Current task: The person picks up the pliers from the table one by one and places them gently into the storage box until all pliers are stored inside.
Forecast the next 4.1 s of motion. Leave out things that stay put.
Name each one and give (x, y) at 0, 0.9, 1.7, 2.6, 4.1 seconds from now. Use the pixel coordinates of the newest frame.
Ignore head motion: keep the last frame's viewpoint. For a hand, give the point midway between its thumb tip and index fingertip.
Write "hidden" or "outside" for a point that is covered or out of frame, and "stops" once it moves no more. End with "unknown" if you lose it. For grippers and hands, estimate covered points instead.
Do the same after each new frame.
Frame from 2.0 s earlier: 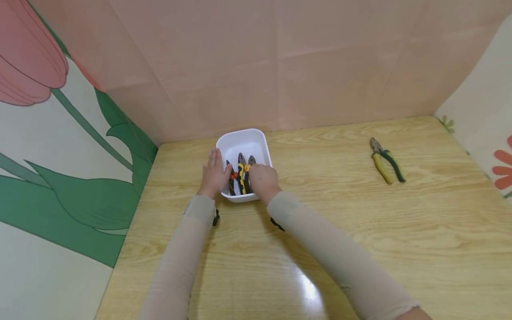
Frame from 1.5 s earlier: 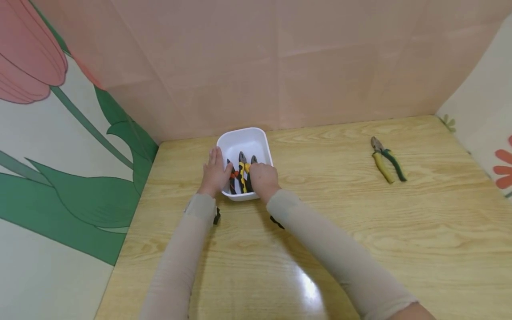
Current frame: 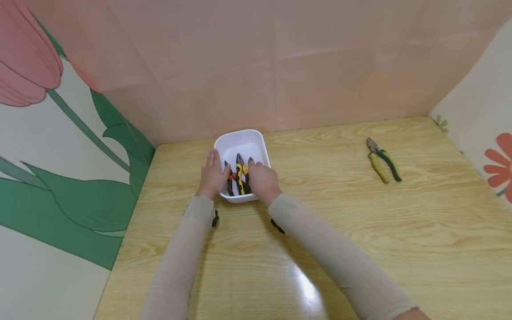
black and orange pliers: (251, 164) (250, 171) (252, 174) stops
right hand: (261, 171) (259, 170) (260, 183) (281, 168) (335, 143)

